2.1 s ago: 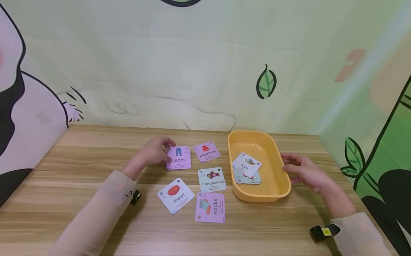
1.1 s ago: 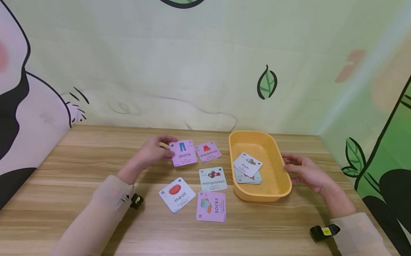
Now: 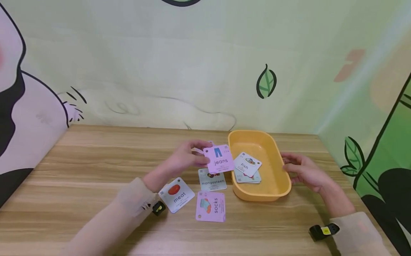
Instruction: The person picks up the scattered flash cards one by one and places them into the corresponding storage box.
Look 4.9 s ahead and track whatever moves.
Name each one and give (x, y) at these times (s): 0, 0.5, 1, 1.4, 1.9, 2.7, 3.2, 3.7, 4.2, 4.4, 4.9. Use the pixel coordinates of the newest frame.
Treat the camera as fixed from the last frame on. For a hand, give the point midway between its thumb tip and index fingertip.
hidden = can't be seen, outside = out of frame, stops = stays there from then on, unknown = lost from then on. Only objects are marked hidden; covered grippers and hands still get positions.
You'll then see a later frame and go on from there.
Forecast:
purple jeans flash card: (219, 159) (237, 164) (240, 170) (246, 178) stops
left hand: (209, 152) (226, 156) (232, 159) (231, 157) (218, 151) (202, 146) (200, 151) (199, 151) (198, 146) (197, 145) (198, 143)

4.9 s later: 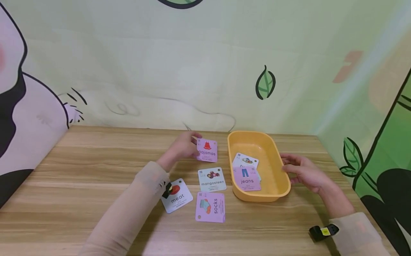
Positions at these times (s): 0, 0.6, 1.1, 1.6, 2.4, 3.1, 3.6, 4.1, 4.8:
pink pajamas flash card: (207, 150) (205, 143) (219, 144) (231, 148) (236, 158) (241, 166) stops
left hand: (198, 144) (196, 139) (208, 140) (220, 144) (228, 149) (221, 146) (210, 160) (208, 172) (205, 173)

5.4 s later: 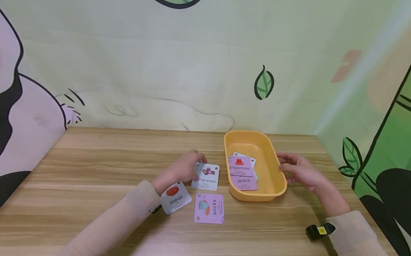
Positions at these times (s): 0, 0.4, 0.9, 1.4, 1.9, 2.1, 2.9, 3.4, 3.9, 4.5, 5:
pale blue mangosteen flash card: (205, 176) (205, 175) (204, 172) (205, 170) (207, 164) (210, 162) (214, 157) (230, 158) (240, 161) (244, 178) (244, 178)
left hand: (200, 168) (198, 166) (196, 163) (197, 161) (198, 156) (201, 155) (205, 150) (219, 150) (228, 154) (230, 158) (222, 156)

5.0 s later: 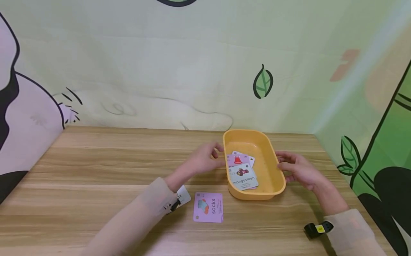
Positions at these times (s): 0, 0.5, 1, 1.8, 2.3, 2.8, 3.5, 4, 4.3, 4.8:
purple socks flash card: (208, 207) (208, 207) (208, 207) (208, 205) (207, 206) (207, 206) (207, 201) (206, 204) (206, 203) (217, 181)
left hand: (221, 155) (210, 172) (206, 194) (203, 197) (201, 199) (203, 196) (203, 188) (201, 188) (201, 186) (209, 169)

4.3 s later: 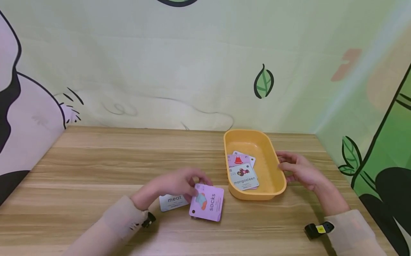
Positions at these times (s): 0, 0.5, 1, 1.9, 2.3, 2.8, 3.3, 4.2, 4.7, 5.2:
purple socks flash card: (207, 203) (217, 181) (229, 167) (239, 168) (244, 176) stops
left hand: (202, 186) (209, 169) (219, 158) (230, 158) (228, 157) (218, 160) (201, 169) (180, 186) (178, 185) (175, 181)

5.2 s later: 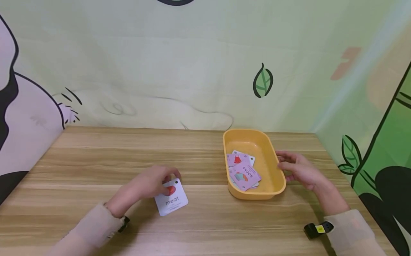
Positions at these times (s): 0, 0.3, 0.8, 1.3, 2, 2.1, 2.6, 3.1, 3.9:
white meat flash card: (171, 197) (173, 195) (179, 185) (184, 175) (197, 162) (200, 162) (208, 158) (210, 152) (221, 155)
yellow plastic storage box: (254, 164) (254, 164) (254, 164) (254, 164) (250, 164) (250, 163) (250, 164) (249, 164) (242, 163)
left hand: (175, 181) (174, 179) (175, 170) (178, 163) (187, 154) (190, 153) (198, 150) (198, 145) (210, 147)
right hand: (268, 157) (268, 157) (268, 157) (268, 156) (265, 156) (264, 156) (264, 156) (264, 156) (258, 156)

